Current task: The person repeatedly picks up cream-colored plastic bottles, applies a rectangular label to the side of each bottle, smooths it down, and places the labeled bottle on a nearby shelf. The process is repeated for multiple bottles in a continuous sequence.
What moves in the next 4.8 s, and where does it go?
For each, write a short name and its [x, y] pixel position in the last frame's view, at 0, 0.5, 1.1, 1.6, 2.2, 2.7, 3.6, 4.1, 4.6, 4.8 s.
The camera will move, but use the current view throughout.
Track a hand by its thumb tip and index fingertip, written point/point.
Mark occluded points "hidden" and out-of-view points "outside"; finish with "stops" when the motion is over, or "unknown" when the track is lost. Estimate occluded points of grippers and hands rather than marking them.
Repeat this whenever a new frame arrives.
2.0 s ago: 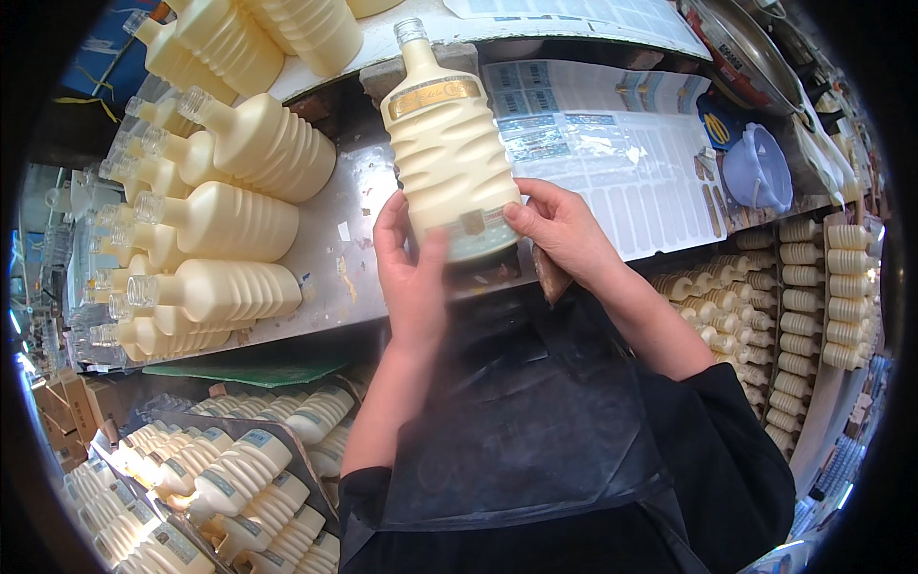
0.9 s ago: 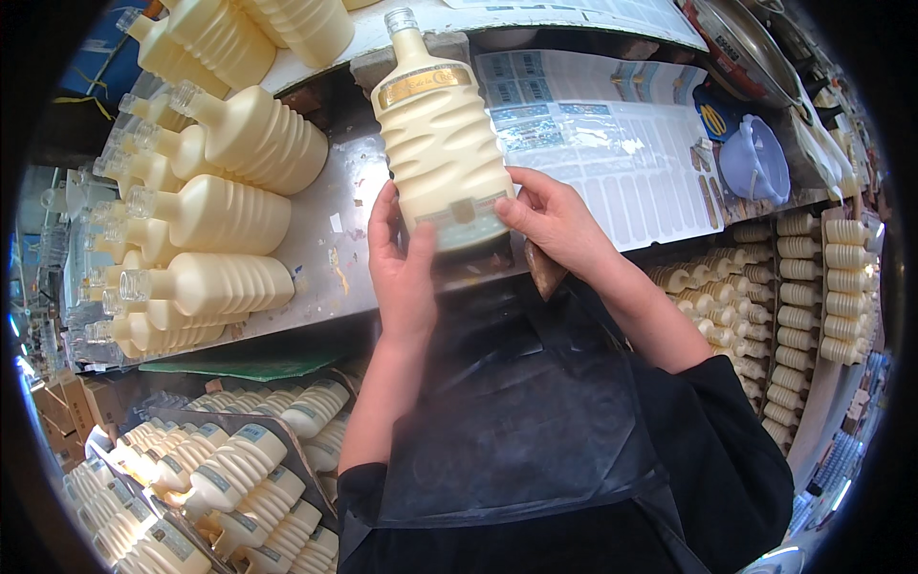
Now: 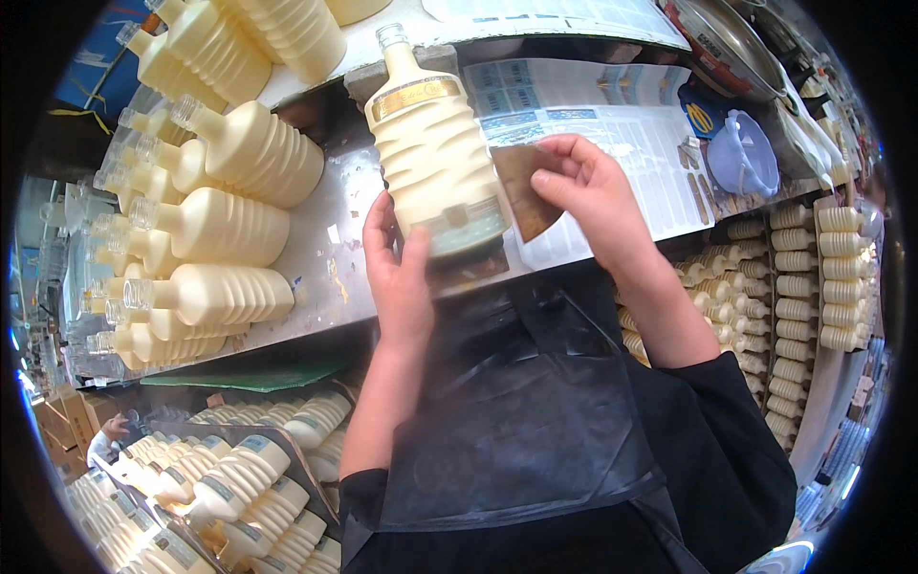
brown flat scraper: [526, 188] [552, 223] [536, 292] [524, 276] [523, 277] [457, 266] [475, 217] [491, 242] [501, 241] [472, 254]
left hand: [418, 226]/[385, 192] [457, 248]/[383, 202] [433, 243]/[379, 204] [427, 229]/[389, 203] [421, 222]/[389, 198] [404, 224]/[394, 199] [377, 235]/[396, 204] [444, 247]/[390, 198] stops
right hand: [535, 180]/[525, 154] [543, 189]/[519, 181] [510, 220]/[486, 183] [477, 222]/[484, 185] [477, 223]/[482, 189] [495, 254]/[488, 246] [473, 227]/[477, 202] [499, 228]/[504, 200] [509, 227]/[510, 203] [484, 236]/[485, 210]

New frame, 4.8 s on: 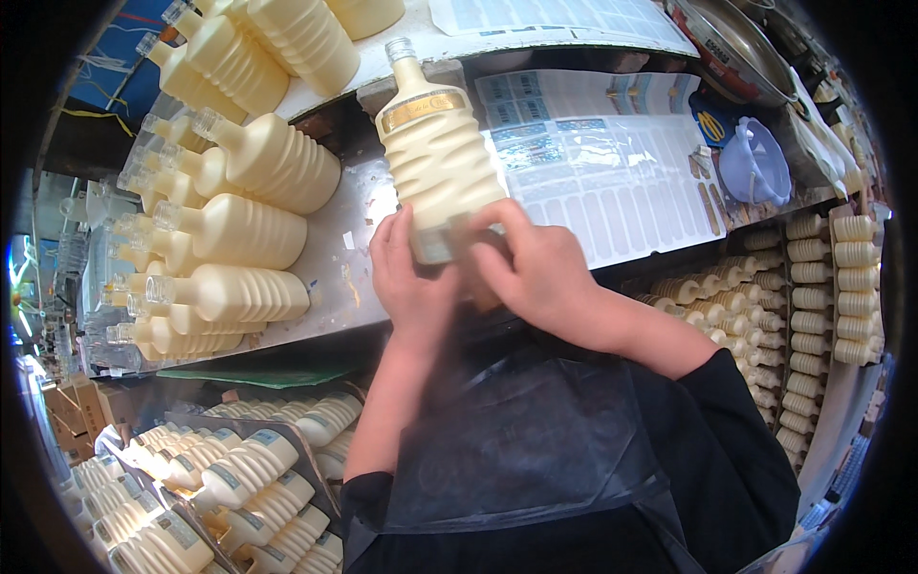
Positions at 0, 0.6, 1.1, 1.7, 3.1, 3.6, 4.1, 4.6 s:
brown flat scraper: [478, 263] [476, 261] [529, 230] hidden [486, 226] [533, 220] [527, 228] [469, 96]
left hand: [460, 256]/[405, 205] [430, 220]/[389, 196] [419, 229]/[395, 202] [418, 228]/[409, 198] [418, 232]/[402, 203] [417, 234]/[399, 203] [423, 235]/[402, 203] [374, 150]/[364, 137]
right hand: [489, 245]/[491, 220] [488, 246]/[491, 220] [538, 217]/[537, 198] [487, 284]/[469, 270] [489, 214]/[496, 201] [536, 202]/[543, 187] [531, 216]/[540, 195] [476, 100]/[485, 66]

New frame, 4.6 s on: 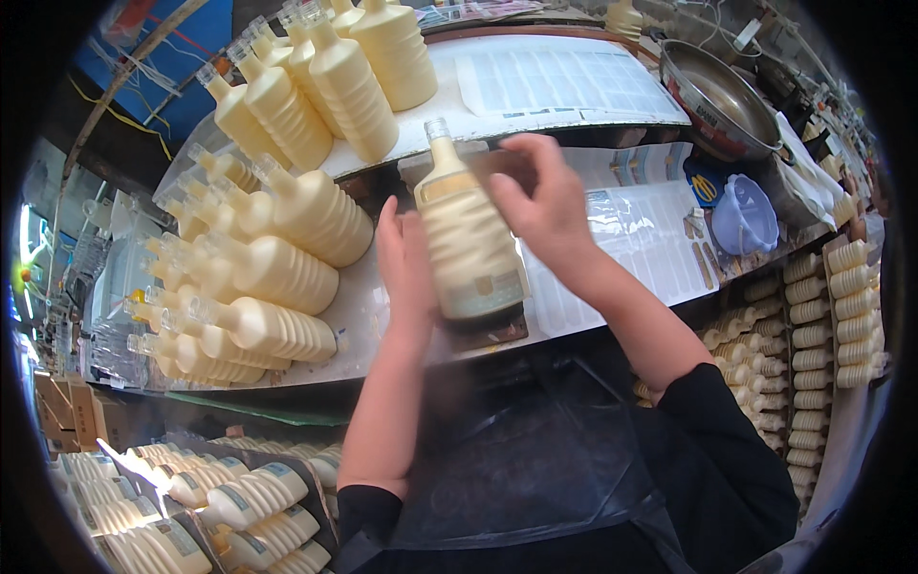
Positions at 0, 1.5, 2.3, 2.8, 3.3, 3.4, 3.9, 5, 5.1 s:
brown flat scraper: [496, 175] [486, 182] [493, 277] [541, 319] [553, 310] [556, 306] [583, 277] [618, 287] [610, 282]
left hand: [411, 216]/[399, 203] [402, 216]/[426, 209] [478, 317]/[453, 278] [490, 300]/[446, 260] [482, 321]/[493, 270] [514, 338]/[540, 293] [721, 436]/[750, 390] [488, 317]/[441, 259] [487, 311]/[441, 258]
right hand: [502, 179]/[509, 149] [494, 179]/[493, 155] [512, 277]/[504, 249] [515, 256]/[509, 225] [521, 259]/[510, 243] [523, 256]/[511, 245] [550, 218]/[550, 223] [598, 248]/[596, 241] [588, 243]/[587, 236]

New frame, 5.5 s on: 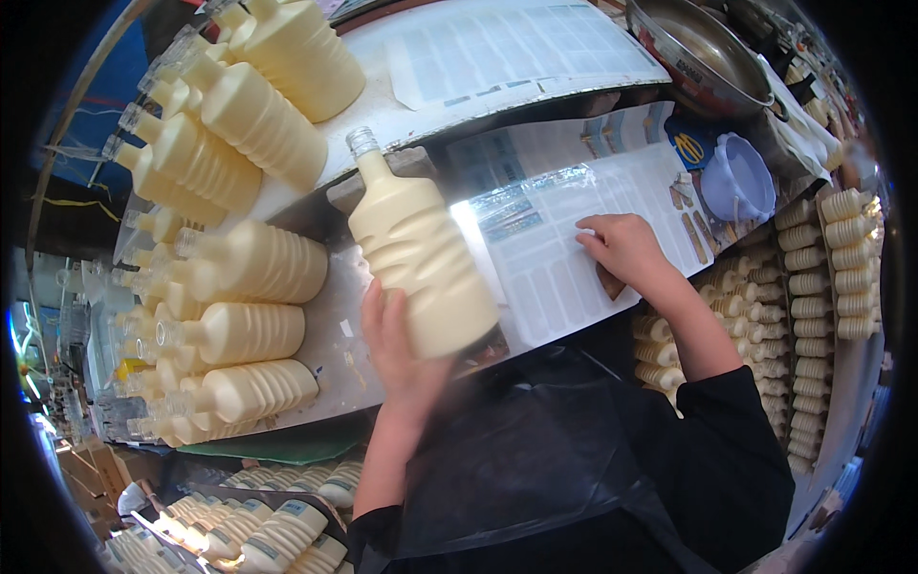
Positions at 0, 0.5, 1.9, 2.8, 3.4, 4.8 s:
brown flat scraper: [610, 278] [605, 250] [640, 334] [496, 239] [499, 231] [490, 243]
narrow gray-blue label strip: hidden hidden [617, 290] [404, 217] stops
left hand: [461, 327]/[397, 287] [453, 333]/[388, 290] [402, 273]/[368, 241] [354, 220]/[361, 210] [362, 222]/[361, 212] [351, 226]/[359, 209]
right hand: [585, 238]/[585, 228] [593, 204]/[585, 185] [627, 287]/[629, 292] [439, 194]/[444, 203] [443, 186]/[451, 194] [430, 190]/[433, 186]

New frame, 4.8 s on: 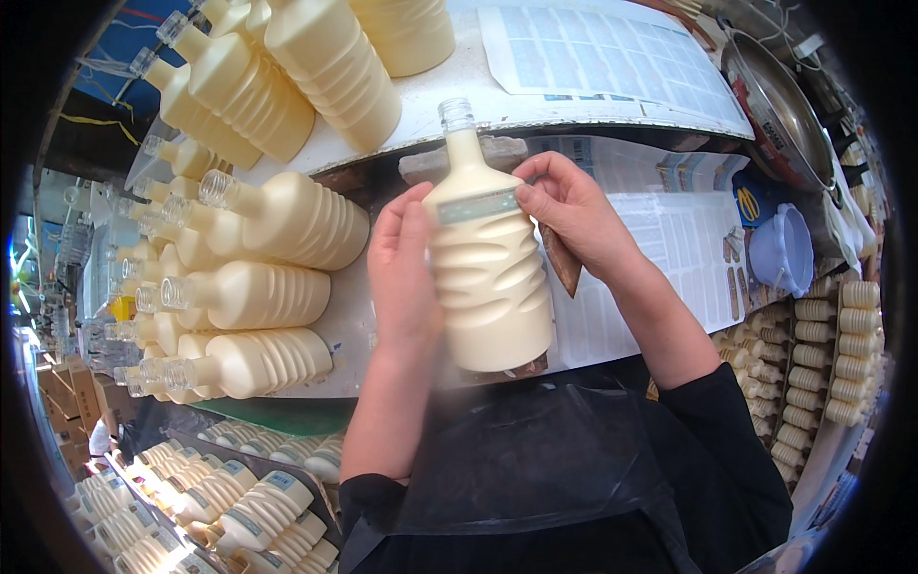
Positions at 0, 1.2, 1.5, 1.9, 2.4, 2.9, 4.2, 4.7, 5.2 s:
brown flat scraper: [561, 258] [563, 276] [560, 295] [558, 300] [569, 278] [560, 258] [560, 262] [516, 148] [531, 148]
left hand: [416, 205]/[426, 187] [440, 236]/[426, 197] [439, 240]/[436, 200] [439, 240]/[438, 202] [477, 243]/[442, 196] [423, 208]/[427, 194] [429, 210]/[428, 194] [438, 212]/[424, 187] [427, 215]/[423, 194]
right hand: [513, 187]/[512, 180] [528, 205]/[498, 195] [538, 213]/[504, 193] [537, 216]/[504, 192] [544, 218]/[516, 197] [517, 181]/[514, 185] [512, 187]/[514, 183] [523, 137]/[523, 101] [541, 152]/[546, 112]

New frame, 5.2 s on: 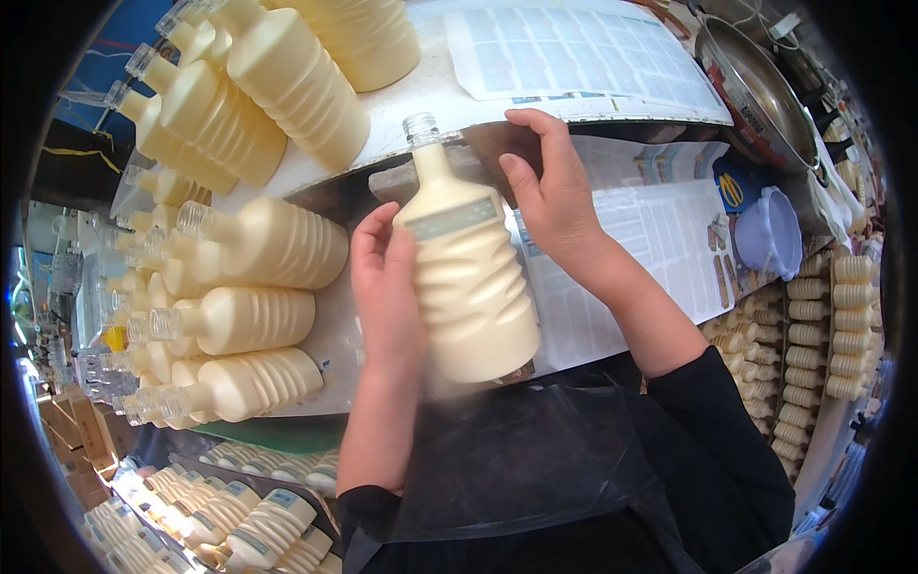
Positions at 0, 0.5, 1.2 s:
cream ribbed bottle: [466, 274] [470, 278] [427, 313]
brown flat scraper: [501, 155] [434, 266] [599, 282]
narrow gray-blue label strip: [450, 220] [466, 217] [416, 253]
left hand: [401, 230]/[397, 209] [381, 232]/[407, 208] [215, 437]/[239, 417]
right hand: [510, 158]/[514, 117] [477, 265]/[458, 248] [618, 271]/[612, 253]

